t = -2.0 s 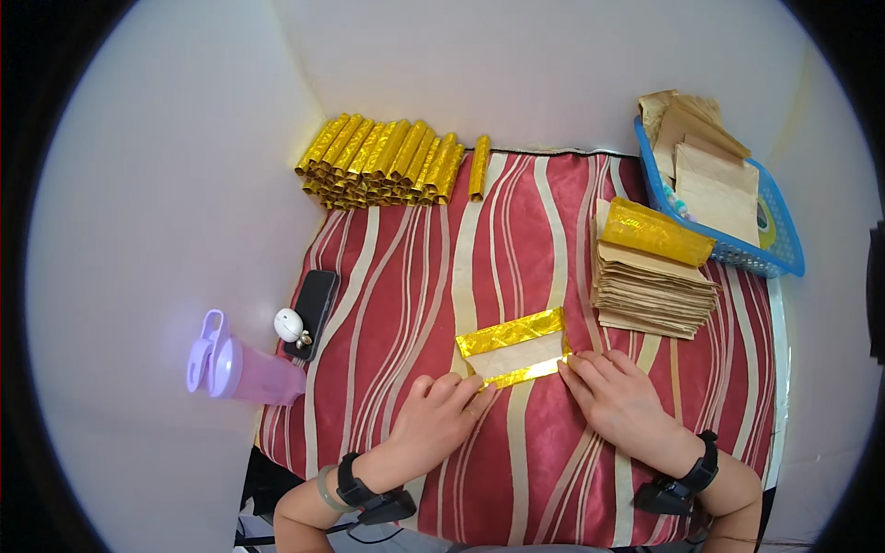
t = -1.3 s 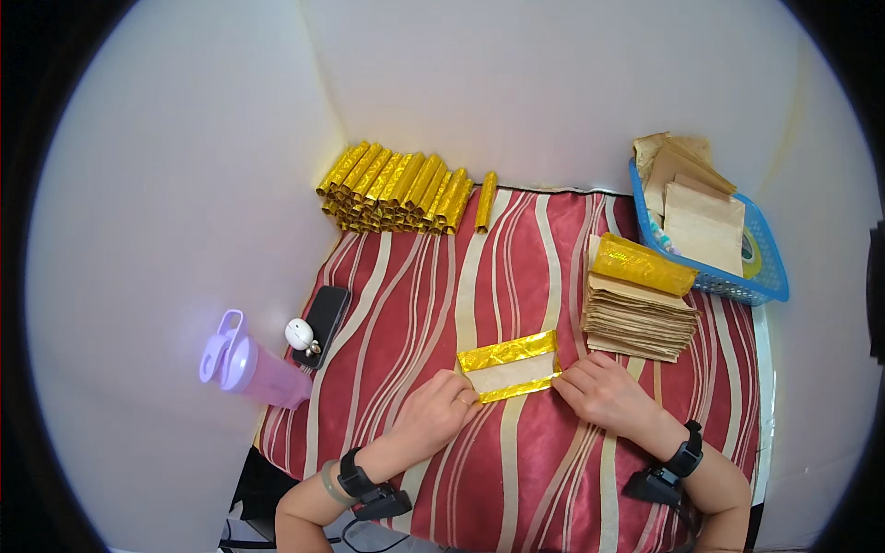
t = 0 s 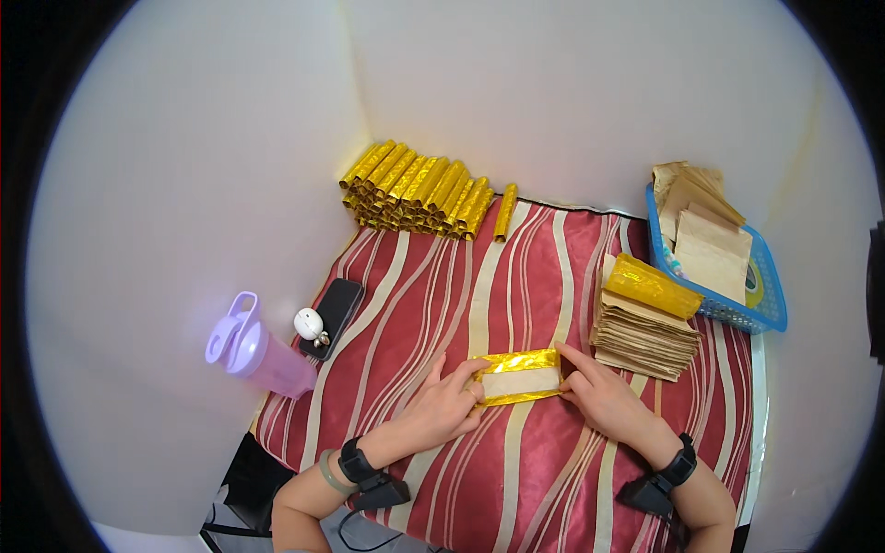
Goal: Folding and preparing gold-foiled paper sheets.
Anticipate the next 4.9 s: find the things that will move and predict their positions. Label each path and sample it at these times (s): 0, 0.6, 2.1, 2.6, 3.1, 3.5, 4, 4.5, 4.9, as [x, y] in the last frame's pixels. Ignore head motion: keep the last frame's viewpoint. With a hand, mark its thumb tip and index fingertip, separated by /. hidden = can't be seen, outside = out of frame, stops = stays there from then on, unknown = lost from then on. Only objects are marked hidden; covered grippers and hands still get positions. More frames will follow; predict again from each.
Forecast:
left hand: [480, 411]/[475, 399] [477, 376]/[470, 368] [469, 363]/[473, 351] [473, 406]/[486, 399] [476, 399]/[508, 389] [465, 400]/[512, 396] [463, 401]/[512, 397] [472, 399]/[511, 384] [467, 398]/[512, 391]
right hand: [564, 392]/[576, 381] [563, 375]/[568, 363] [569, 371]/[564, 364] [573, 388]/[563, 378] [568, 385]/[552, 369] [562, 387]/[553, 374] [563, 381]/[557, 366] [558, 384]/[550, 370] [563, 379]/[552, 361]

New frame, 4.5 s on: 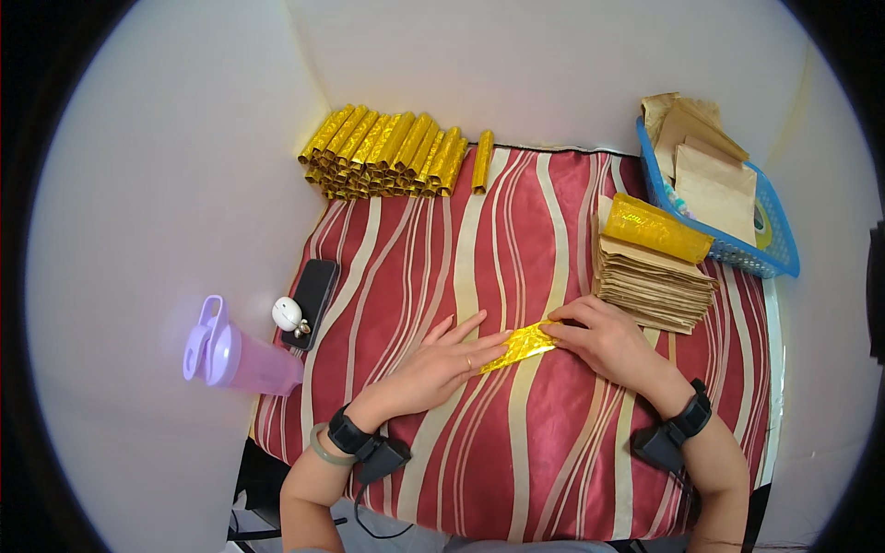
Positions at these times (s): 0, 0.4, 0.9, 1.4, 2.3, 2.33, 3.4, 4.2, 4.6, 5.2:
right hand: [561, 346]/[551, 331] [566, 340]/[552, 321] [569, 340]/[552, 322] [571, 353]/[539, 333] [535, 399]/[532, 333] [535, 402]/[533, 332] [503, 434]/[514, 337] [529, 428]/[513, 350] unknown

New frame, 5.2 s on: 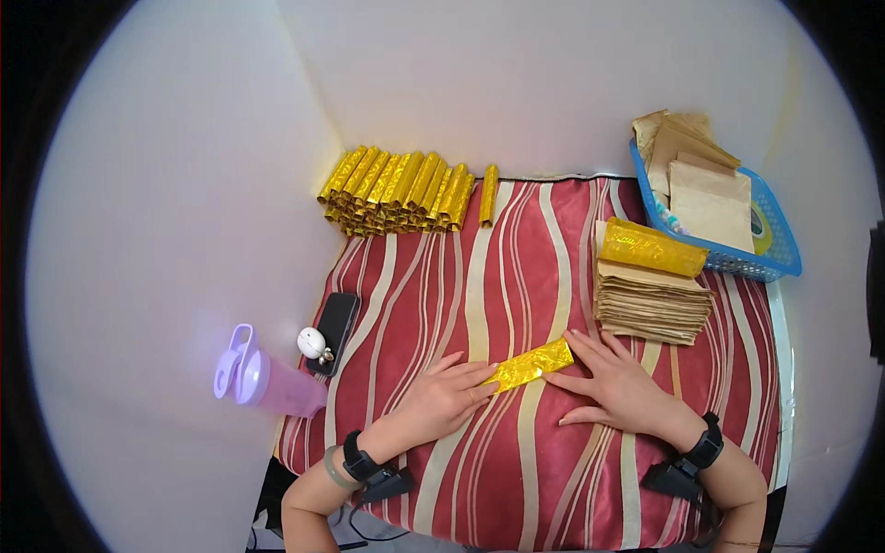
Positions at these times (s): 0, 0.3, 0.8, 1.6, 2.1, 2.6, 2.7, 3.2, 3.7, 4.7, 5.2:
gold-foiled paper sheet: [527, 366] [525, 367] [517, 358] [518, 377] [520, 378] [523, 380] [523, 380] [522, 376] [520, 372] [513, 365] [513, 399]
left hand: [482, 405]/[496, 383] [476, 374]/[486, 364] [494, 406]/[494, 394] [486, 416]/[483, 407] [486, 409]/[480, 399] [488, 407]/[480, 400] [488, 407]/[481, 399] [497, 413]/[520, 390] [473, 422]/[498, 396] [465, 395]/[474, 376] [504, 400]/[527, 369]
right hand: [563, 425]/[553, 375] [575, 380]/[572, 367] [563, 375]/[559, 364] [571, 390]/[572, 379] [565, 383]/[572, 372] [567, 383]/[572, 372] [567, 384]/[573, 372] [573, 399]/[549, 382] [583, 401]/[559, 377] [565, 407]/[560, 400] [568, 375]/[547, 359]

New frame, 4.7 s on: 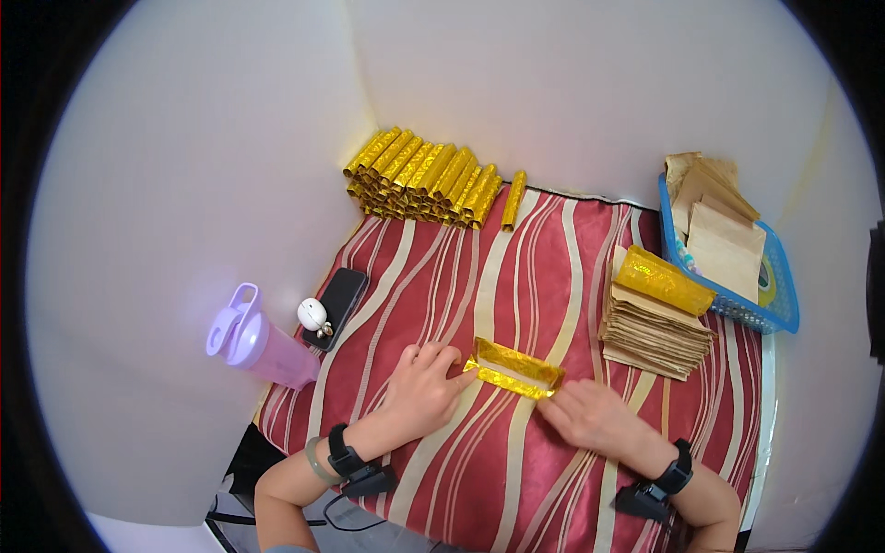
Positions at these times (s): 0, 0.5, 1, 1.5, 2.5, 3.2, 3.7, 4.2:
gold-foiled paper sheet: [514, 369] [509, 403] [503, 399] [507, 396] stops
left hand: [462, 390]/[474, 373] [499, 402]/[526, 375] [486, 400]/[498, 388] [461, 410]/[467, 404] [467, 424]/[464, 415] [463, 412]/[463, 402] [463, 410]/[474, 399] [461, 419]/[494, 407]
right hand: [558, 419]/[555, 411] [567, 388]/[550, 369] [557, 396]/[543, 374] [562, 399]/[553, 388] [553, 401]/[557, 389] [547, 391]/[555, 385] [544, 388]/[554, 382] [547, 387]/[562, 372]

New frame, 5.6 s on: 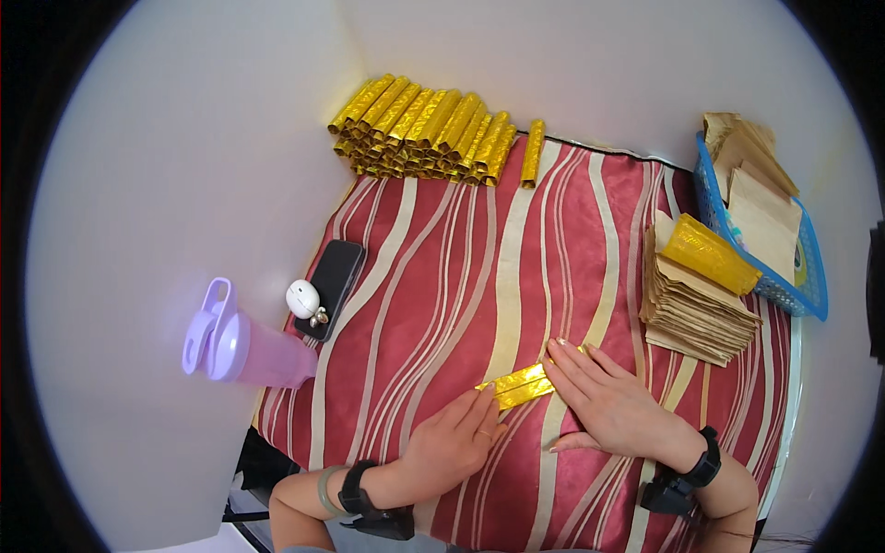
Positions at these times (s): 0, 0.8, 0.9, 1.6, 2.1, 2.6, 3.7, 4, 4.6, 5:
gold-foiled paper sheet: [527, 383] [537, 379] [538, 378] [534, 373] [538, 365] [542, 368] [532, 371] [537, 368] [535, 366] [529, 365]
left hand: [494, 428]/[496, 404] [493, 419]/[497, 406] [494, 418]/[496, 407] [489, 389]/[484, 368] [483, 398]/[493, 388] [507, 398]/[519, 382] [495, 392]/[536, 367] [486, 392]/[528, 368] [470, 423]/[505, 393] [467, 424]/[503, 395]
right hand: [550, 453]/[550, 364] [591, 387]/[573, 365] [593, 385]/[575, 365] [579, 362]/[580, 345] [592, 366]/[585, 352] [587, 373]/[575, 351] [565, 418]/[558, 361] [561, 417]/[557, 353] [557, 419]/[571, 335] unknown

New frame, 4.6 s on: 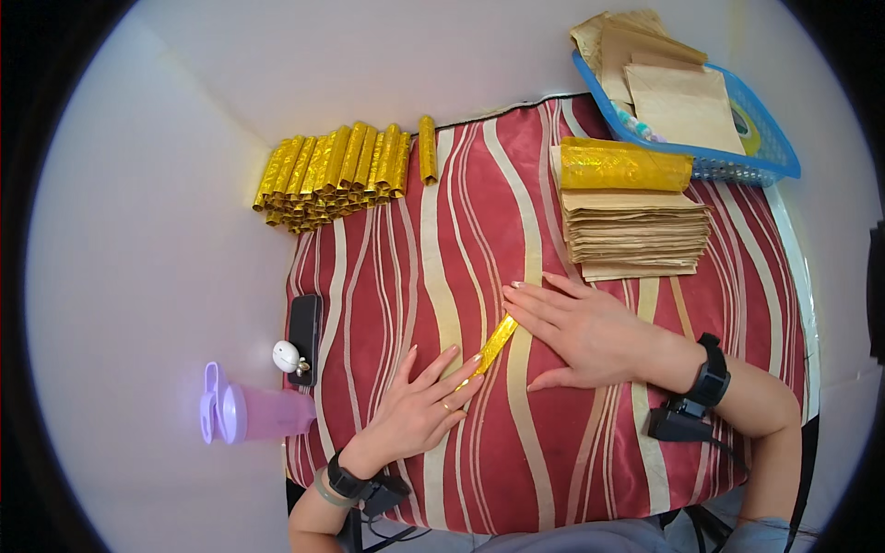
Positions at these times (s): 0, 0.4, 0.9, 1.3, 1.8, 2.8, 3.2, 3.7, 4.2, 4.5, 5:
gold-foiled paper sheet: [495, 344] [495, 345] [496, 350] [497, 344] [517, 318] [525, 349] [514, 308] [515, 351] [515, 350] [512, 343] [521, 368]
left hand: [459, 416]/[480, 379] [457, 417]/[478, 381] [456, 425]/[473, 389] [464, 412]/[473, 388] [489, 355]/[484, 342] [515, 358]/[519, 359] [466, 328]/[473, 324] [508, 356]/[510, 350] [484, 341]/[506, 335] [491, 336]/[491, 312] [480, 334]/[481, 313]

